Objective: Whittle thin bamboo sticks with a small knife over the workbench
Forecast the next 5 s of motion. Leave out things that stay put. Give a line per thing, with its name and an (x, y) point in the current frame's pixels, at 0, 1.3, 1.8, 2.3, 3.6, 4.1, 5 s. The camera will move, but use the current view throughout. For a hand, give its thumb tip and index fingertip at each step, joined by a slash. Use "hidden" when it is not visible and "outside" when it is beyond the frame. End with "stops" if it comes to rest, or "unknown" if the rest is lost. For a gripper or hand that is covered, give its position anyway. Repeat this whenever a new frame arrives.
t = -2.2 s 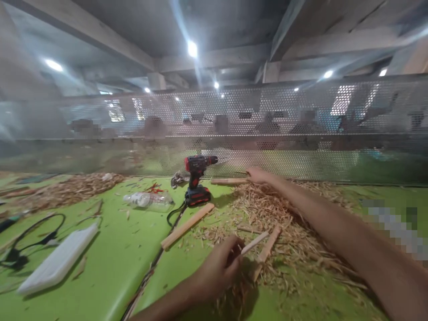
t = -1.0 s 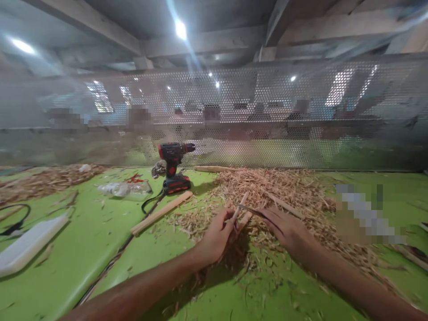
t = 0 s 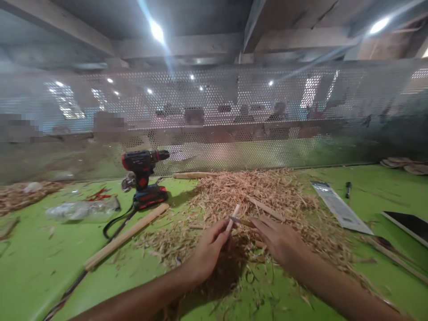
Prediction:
thin bamboo stick: (230, 225) (230, 228) (230, 229) (233, 231) (231, 235) (231, 233) (231, 231)
small knife: hidden (293, 195) (252, 222) (264, 211) (246, 226) (249, 224) (248, 228)
left hand: (235, 229)/(239, 230) (236, 234)/(241, 233) (235, 229)/(234, 237) (238, 232)/(234, 242) (235, 231)/(235, 241) (236, 231)/(236, 237) (233, 228)/(237, 233)

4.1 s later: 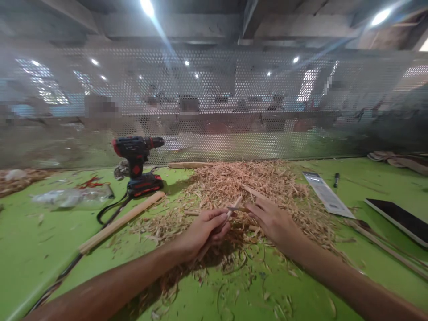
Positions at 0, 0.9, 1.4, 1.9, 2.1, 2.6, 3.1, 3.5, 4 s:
thin bamboo stick: (227, 217) (227, 216) (228, 213) (226, 209) (234, 219) (224, 225) (227, 230) (224, 233) (221, 226)
small knife: (245, 210) (243, 213) (246, 209) (251, 200) (296, 174) (239, 215) (269, 186) (247, 207) (249, 200)
left hand: (232, 215)/(232, 221) (230, 212)/(232, 217) (232, 212)/(231, 216) (231, 208)/(231, 211) (237, 222)/(236, 224) (233, 216)/(232, 223) (233, 217)/(234, 226) (233, 216)/(227, 228) (231, 213)/(225, 223)
right hand: (252, 213)/(244, 207) (250, 216)/(238, 210) (259, 212)/(246, 204) (260, 201)/(247, 194) (288, 174)/(282, 172) (245, 213)/(242, 217) (266, 189)/(259, 189) (248, 212)/(240, 210) (252, 201)/(244, 197)

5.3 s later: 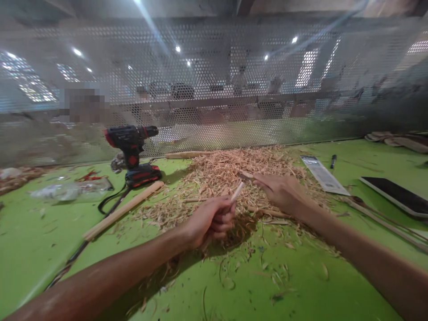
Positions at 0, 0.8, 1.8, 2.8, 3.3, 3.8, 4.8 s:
thin bamboo stick: (231, 202) (232, 198) (228, 196) (227, 202) (228, 201) (231, 205) (235, 213)
small knife: (254, 182) (244, 194) (274, 169) (259, 180) (271, 174) (254, 191) (250, 195)
left hand: (235, 201)/(231, 212) (240, 199)/(231, 209) (234, 196)/(233, 203) (234, 201)/(240, 188) (231, 194)/(235, 196) (234, 198)/(231, 210) (243, 206)/(240, 211)
right hand: (259, 180)/(251, 177) (248, 195)/(240, 189) (275, 165)/(269, 172) (259, 181)/(252, 181) (266, 172)/(263, 180) (250, 193)/(244, 196) (259, 192)/(252, 197)

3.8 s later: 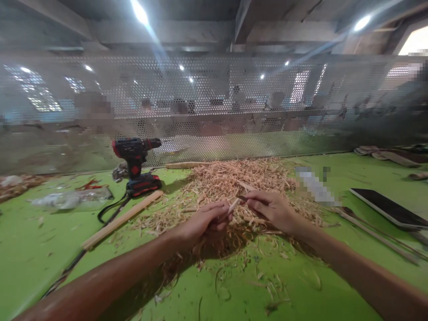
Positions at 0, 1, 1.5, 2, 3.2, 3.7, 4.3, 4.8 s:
thin bamboo stick: (227, 213) (231, 221) (226, 223) (233, 230) (223, 229) (223, 222) (199, 237) (203, 234)
small knife: (248, 200) (245, 204) (245, 200) hidden (244, 205) (243, 200) (254, 193) (221, 210)
left hand: (230, 207)/(227, 218) (238, 214)/(235, 219) (237, 211)/(230, 216) (241, 222)/(237, 227) (241, 214)/(230, 220) (238, 210)/(232, 218) (208, 226)/(208, 234) (215, 225)/(211, 237)
right hand: (245, 202)/(239, 206) (253, 202)/(248, 207) (256, 197)/(248, 200) unknown

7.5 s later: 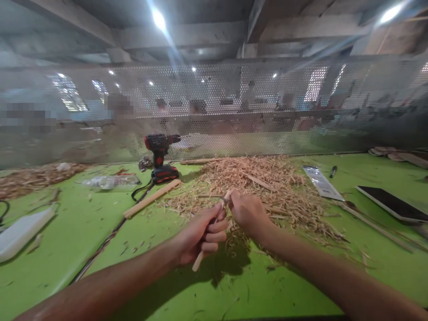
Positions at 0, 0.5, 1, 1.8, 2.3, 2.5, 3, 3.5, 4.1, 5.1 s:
thin bamboo stick: (214, 226) (213, 226) (217, 231) (215, 219) (213, 222) (213, 222) (213, 218) (228, 218) (229, 214) (233, 209)
small knife: (228, 200) (232, 197) (232, 196) (233, 195) (234, 193) (236, 191) (256, 178) (240, 194) (250, 185) (260, 185)
left hand: (226, 204)/(218, 219) (226, 203)/(219, 217) (226, 208)/(217, 224) (223, 202)/(223, 211) (227, 203)/(224, 213) (224, 204)/(224, 212) (220, 203)/(220, 210) (239, 196)/(234, 210) (239, 197)/(236, 209) (246, 201)/(241, 213)
right hand: (235, 199)/(233, 201) (241, 192)/(238, 196) unknown

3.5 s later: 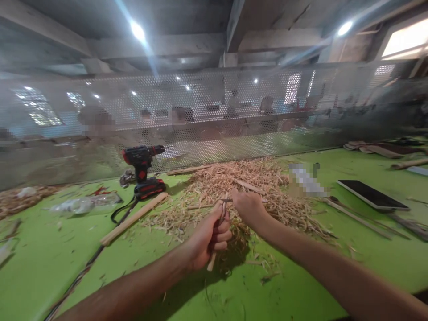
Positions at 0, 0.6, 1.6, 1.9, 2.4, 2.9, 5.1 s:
thin bamboo stick: (219, 230) (219, 225) (223, 220) (221, 221) (221, 220) (224, 215) (235, 234)
small knife: (231, 201) (239, 190) (250, 189) (232, 203) (234, 199) (244, 185) hidden
left hand: (228, 204)/(224, 220) (227, 206)/(226, 219) (235, 210)/(231, 223) (233, 208)/(227, 221) (233, 208)/(227, 222) (229, 206)/(232, 213) (241, 222)/(244, 231)
right hand: (241, 198)/(236, 199) (245, 189)/(242, 191) (253, 185)/(250, 186) (237, 199)/(234, 201) (241, 193)/(238, 194) (249, 184)/(247, 186) (261, 186)/(259, 187)

